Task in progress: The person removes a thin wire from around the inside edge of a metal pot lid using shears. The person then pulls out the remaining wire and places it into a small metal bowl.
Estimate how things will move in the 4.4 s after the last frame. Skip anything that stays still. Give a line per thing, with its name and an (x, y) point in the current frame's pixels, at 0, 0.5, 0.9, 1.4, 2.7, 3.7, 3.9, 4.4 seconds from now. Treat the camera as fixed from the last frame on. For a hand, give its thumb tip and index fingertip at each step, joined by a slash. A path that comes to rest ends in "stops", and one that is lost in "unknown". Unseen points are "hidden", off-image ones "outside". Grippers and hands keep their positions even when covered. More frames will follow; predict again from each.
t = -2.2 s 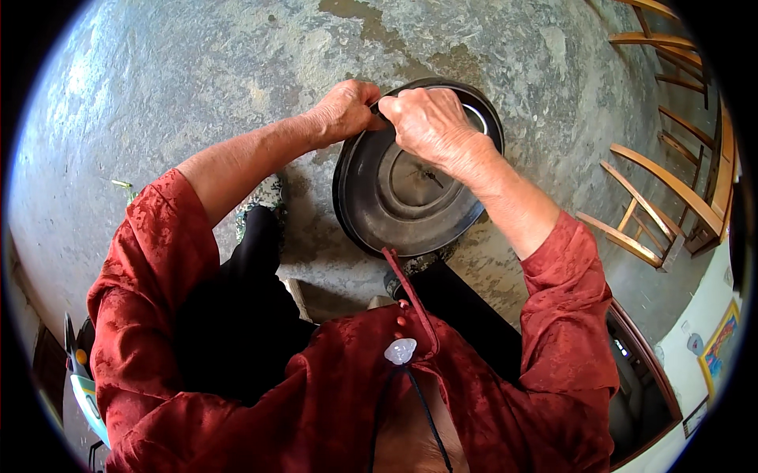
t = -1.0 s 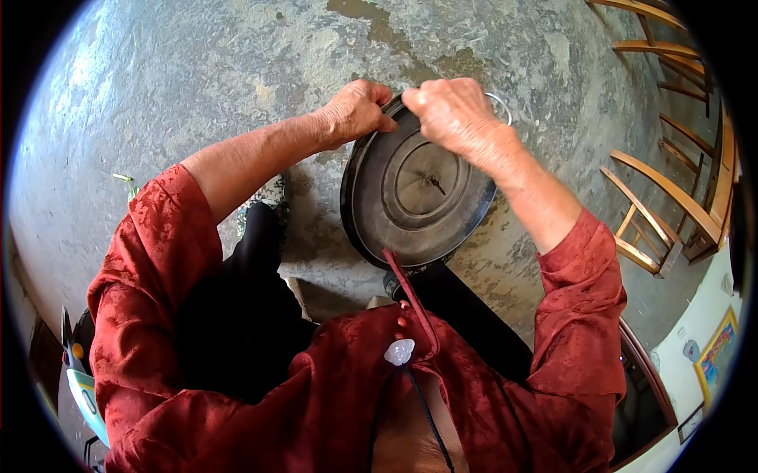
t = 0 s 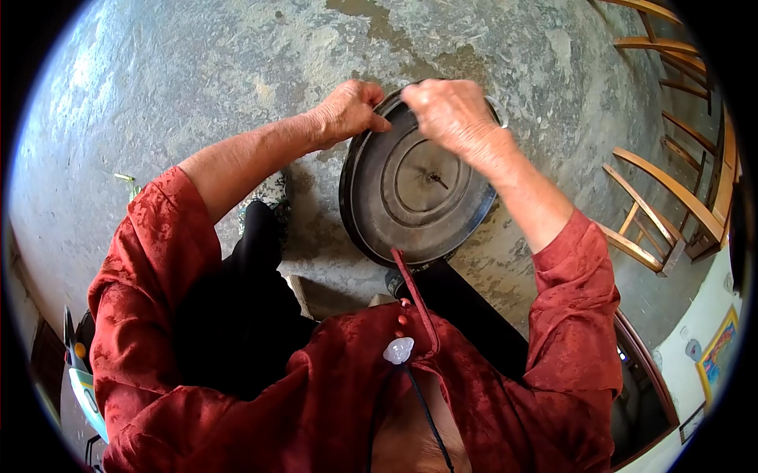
metal shears with loop handles: (487, 103) (476, 109) (473, 109) (473, 110) (445, 124) (461, 127) (441, 144) (434, 176)
left hand: (387, 126)/(383, 117) (381, 126)/(376, 118) (375, 128)/(376, 119) (374, 132)/(373, 124) (371, 137)/(368, 126) (367, 139)/(358, 129) (374, 111)/(370, 97) (393, 125)/(385, 128)
right hand: (423, 104)/(423, 108) (411, 101)/(408, 103) (405, 104)/(405, 105) (407, 106)/(405, 106) (412, 98)/(413, 96) (437, 98)/(437, 97) (423, 115)/(418, 112) (412, 139)/(406, 141)

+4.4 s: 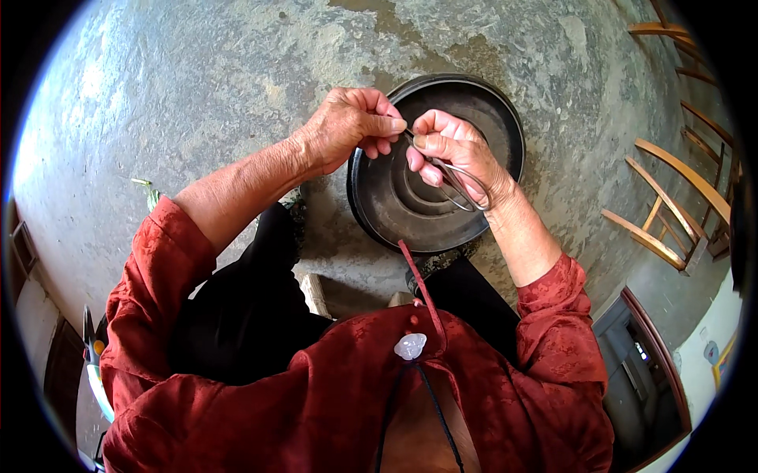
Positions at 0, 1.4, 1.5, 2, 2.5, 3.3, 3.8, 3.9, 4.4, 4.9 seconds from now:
round dark metal pot lid: (436, 166) (488, 189) (485, 192) (493, 212) (514, 186) (470, 167) (464, 164) stops
metal shears with loop handles: (448, 173) (544, 257) (547, 263) (550, 276) (558, 266) (555, 197) (515, 192) (513, 183) (512, 188) (513, 177)
left hand: (403, 121)/(396, 124) (401, 111)/(398, 116) (410, 104)/(409, 112) (381, 144)/(389, 139) (426, 72)/(436, 93) (416, 130)/(414, 117) (410, 135)/(412, 121) (411, 138)/(417, 120) stops
right hand: (423, 136)/(418, 137) (540, 225)/(540, 210) (547, 237)/(546, 223) (551, 251)/(552, 242) (565, 239)/(563, 223) (578, 152)/(561, 164) (532, 148)/(512, 142) (527, 144)/(505, 137) (523, 143)/(501, 130) (517, 136)/(495, 127)

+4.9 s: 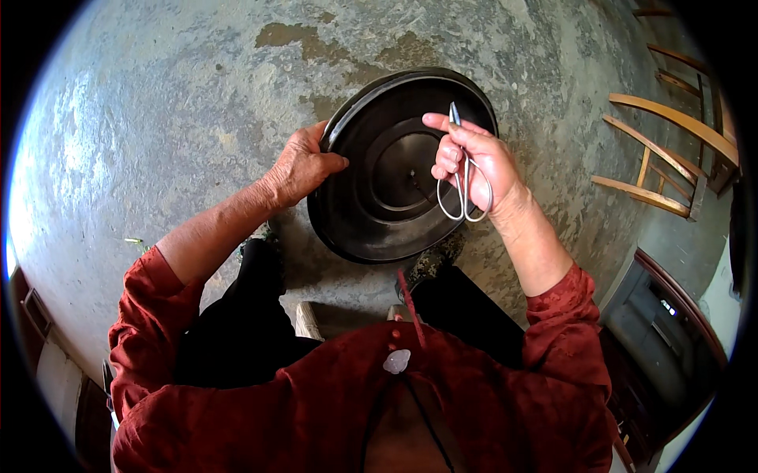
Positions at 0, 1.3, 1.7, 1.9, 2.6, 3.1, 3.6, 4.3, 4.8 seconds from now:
round dark metal pot lid: (403, 167) (436, 193) (421, 195) (422, 195) (435, 193) (446, 203) (444, 212) stops
metal shears with loop handles: (461, 169) hidden (529, 226) (523, 195) hidden hidden hidden hidden hidden
left hand: (348, 160)/(357, 134) (423, 160)/(440, 143) (398, 172)/(423, 139) (395, 177)/(406, 141) (392, 215)/(402, 165) (401, 230)/(420, 173) (404, 230)/(420, 174) (397, 228)/(416, 172) (407, 229)/(429, 173)
right hand: (454, 126)/(430, 123) (572, 219)/(584, 204) (536, 206)/(535, 183) (528, 164)/(527, 139) (502, 138)/(503, 116) (506, 162)/(503, 134) (476, 212)/(478, 181) (466, 212)/(456, 205) (499, 137)/(491, 127)

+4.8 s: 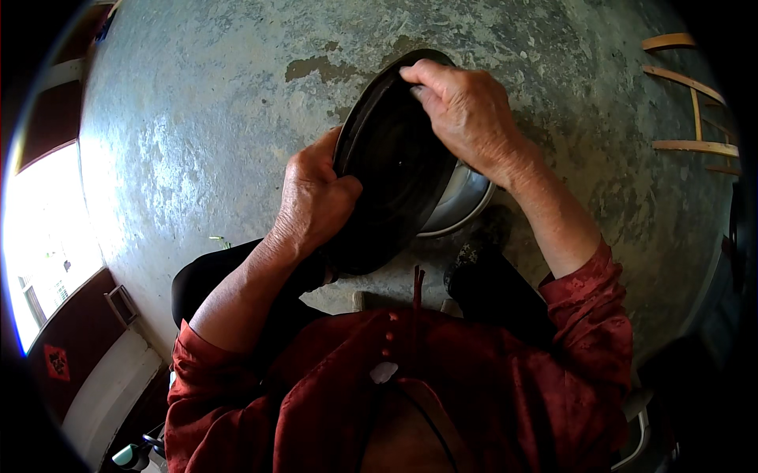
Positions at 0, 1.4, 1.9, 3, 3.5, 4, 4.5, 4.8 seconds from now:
metal shears with loop handles: hidden (437, 122) (454, 90) hidden (522, 102) (519, 102) stops
left hand: (353, 180)/(370, 135) (360, 177)/(378, 136) (351, 191)/(347, 152) (349, 189)/(358, 145) (350, 184)/(361, 141) stops
right hand: (421, 86)/(413, 81) (404, 87)/(385, 58) (429, 60)/(425, 46) (413, 102)/(401, 97) (438, 75)/(431, 82) (397, 100)/(391, 101) (377, 123)/(377, 128) (424, 82)/(417, 89)

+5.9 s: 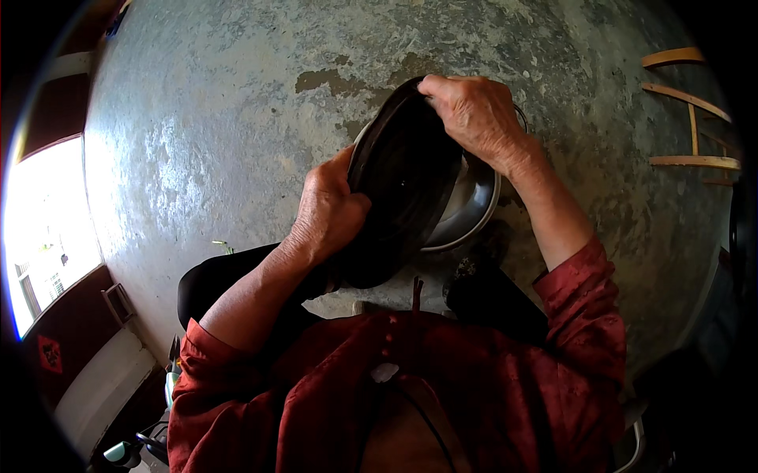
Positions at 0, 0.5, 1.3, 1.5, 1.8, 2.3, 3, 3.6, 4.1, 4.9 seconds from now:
round dark metal pot lid: (399, 183) (397, 182) (393, 182) (396, 183) (394, 182) (395, 182) (396, 182) (400, 177) (400, 173) (384, 180)
metal shears with loop handles: (519, 117) (511, 114) (492, 140) (505, 112) (484, 131) (496, 121) (512, 108) (477, 141) (480, 119) hidden
left hand: (363, 197)/(375, 156) (359, 194)/(376, 153) (358, 191)/(371, 152) (361, 191)/(375, 153) (357, 192)/(369, 154) (360, 192)/(372, 153) (359, 193)/(375, 153) (358, 196)/(377, 154) (353, 201)/(355, 164) (348, 194)/(362, 159)
right hand: (434, 92)/(432, 97) (415, 95)/(412, 94) (395, 133)/(388, 137) (416, 94)/(412, 102) (384, 136)/(379, 134) (396, 113)/(397, 114) (412, 95)/(417, 103) (425, 89)/(420, 82) (439, 77)/(441, 75) (373, 153)/(379, 159)

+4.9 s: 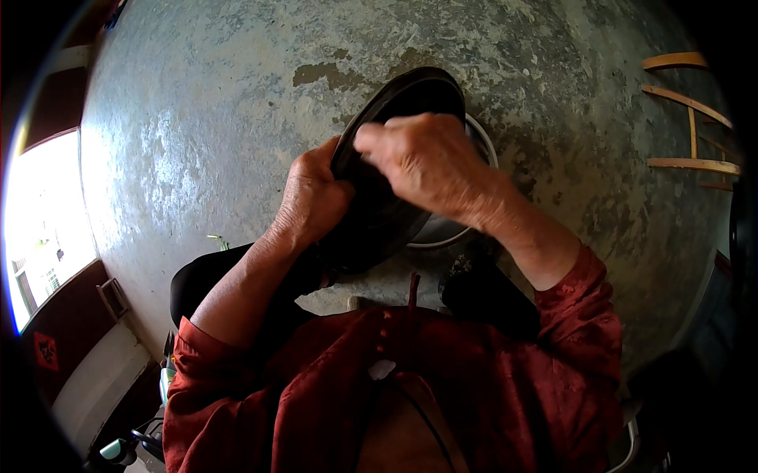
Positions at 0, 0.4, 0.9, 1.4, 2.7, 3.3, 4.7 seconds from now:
round dark metal pot lid: (386, 175) (392, 179) (385, 180) (387, 182) (388, 184) (407, 190) (388, 173)
left hand: (350, 187)/(364, 153) (356, 185)/(370, 152) (354, 183)/(366, 151) (355, 184)/(370, 150) (352, 181)/(365, 146) (355, 189)/(375, 156) (337, 187)/(347, 151)
right hand: (376, 146)/(382, 153) (391, 113)/(396, 117) (370, 139)/(373, 139) (385, 126)/(381, 132) (372, 143)/(362, 144) (422, 91)/(426, 91) (422, 94)/(414, 85)

